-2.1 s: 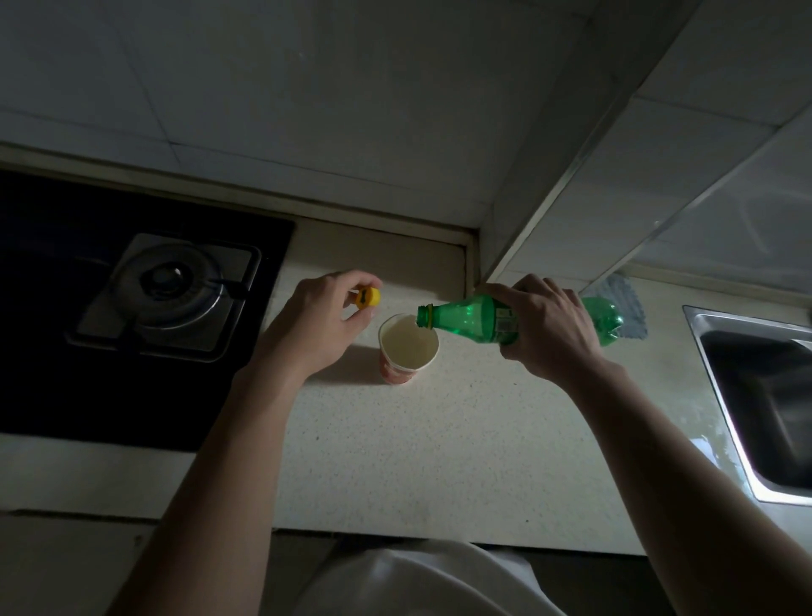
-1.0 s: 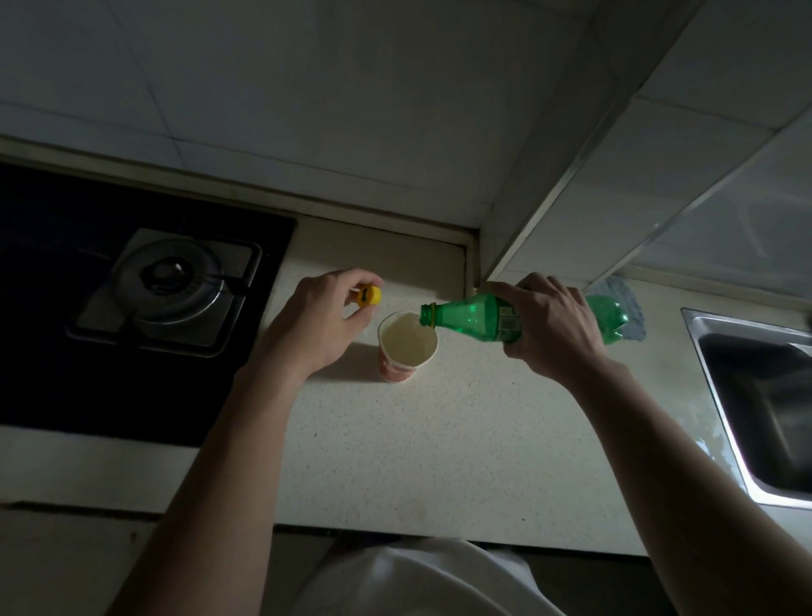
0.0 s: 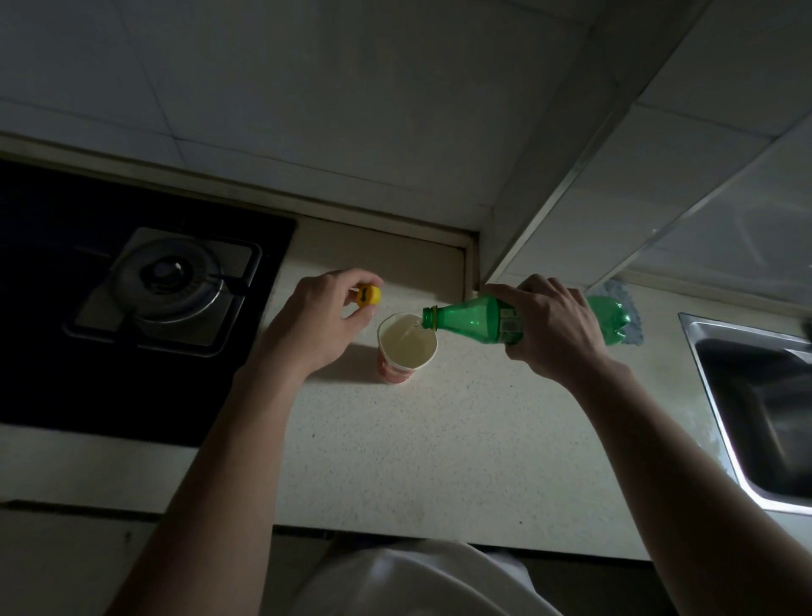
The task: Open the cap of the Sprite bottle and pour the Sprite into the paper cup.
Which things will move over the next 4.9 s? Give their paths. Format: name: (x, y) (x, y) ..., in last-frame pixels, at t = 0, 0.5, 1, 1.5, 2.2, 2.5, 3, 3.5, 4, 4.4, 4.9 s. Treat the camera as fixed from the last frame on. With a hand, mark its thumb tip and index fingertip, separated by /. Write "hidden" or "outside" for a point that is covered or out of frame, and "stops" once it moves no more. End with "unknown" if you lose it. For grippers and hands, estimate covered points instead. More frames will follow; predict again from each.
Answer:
green Sprite bottle: (513, 321) (514, 320) (514, 319) (504, 315) (503, 299) (505, 287) (509, 282) (522, 276) (522, 283) (520, 280) (513, 284)
yellow bottle cap: (369, 295) (371, 295) (371, 296) (380, 282) (422, 253) (411, 259) (407, 265) (434, 233) (437, 237) (432, 235) (426, 235)
left hand: (377, 305)/(382, 280) (379, 305)/(384, 280) (378, 306)/(383, 282) (388, 296)/(392, 268) (429, 264)/(431, 245) (420, 251)/(418, 255) (428, 243)/(415, 267) (448, 257)/(453, 216) (462, 268)/(461, 215) (427, 249)/(437, 218) (433, 259)/(437, 224)
right hand: (509, 341)/(491, 279) (511, 339)/(493, 277) (510, 341)/(493, 278) (487, 342)/(483, 273) (483, 320)/(489, 245) (484, 311)/(490, 229) (489, 300)/(503, 224) (499, 304)/(516, 217) (496, 310)/(514, 221) (492, 307)/(512, 219) (484, 310)/(500, 224)

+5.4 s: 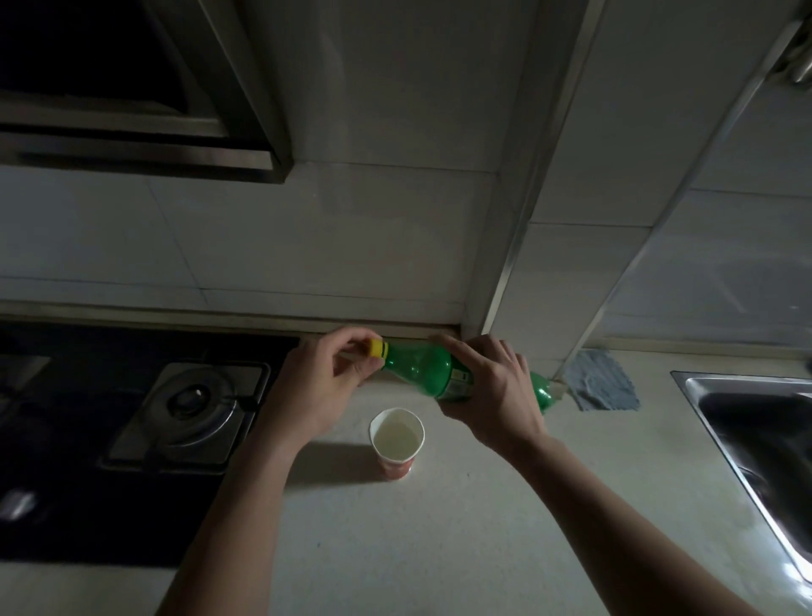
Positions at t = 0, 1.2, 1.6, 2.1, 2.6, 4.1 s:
left hand: (383, 358)/(384, 341) (380, 347)/(380, 348) (376, 344)/(369, 357) (377, 348)/(373, 363) (373, 342)/(374, 351) (374, 332)/(364, 357)

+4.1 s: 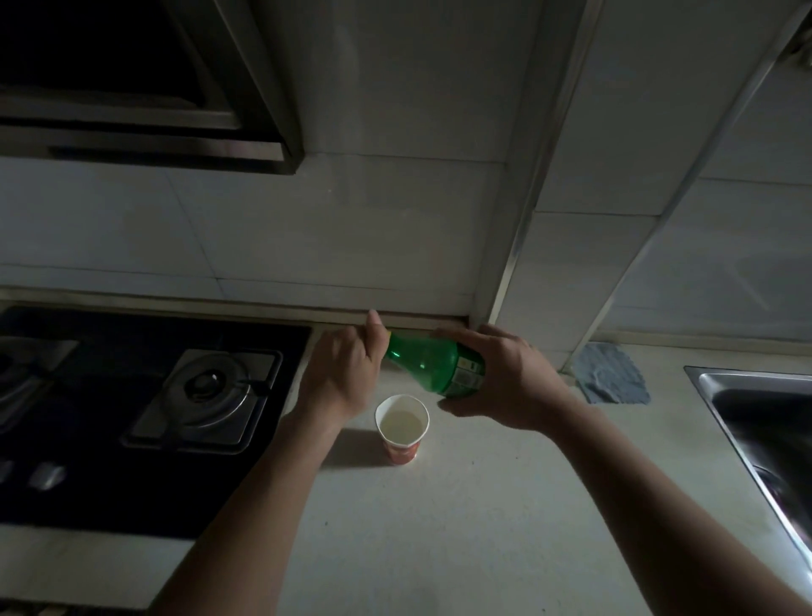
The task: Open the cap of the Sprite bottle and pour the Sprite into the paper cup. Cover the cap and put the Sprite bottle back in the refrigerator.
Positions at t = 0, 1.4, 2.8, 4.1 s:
green Sprite bottle: (467, 371) (455, 361) (399, 465) hidden
left hand: (376, 315)/(369, 341) (394, 292)/(359, 341) (350, 434)/(326, 364) unknown
right hand: (444, 399)/(436, 326) (424, 392)/(447, 323) (395, 511)/(382, 443) unknown

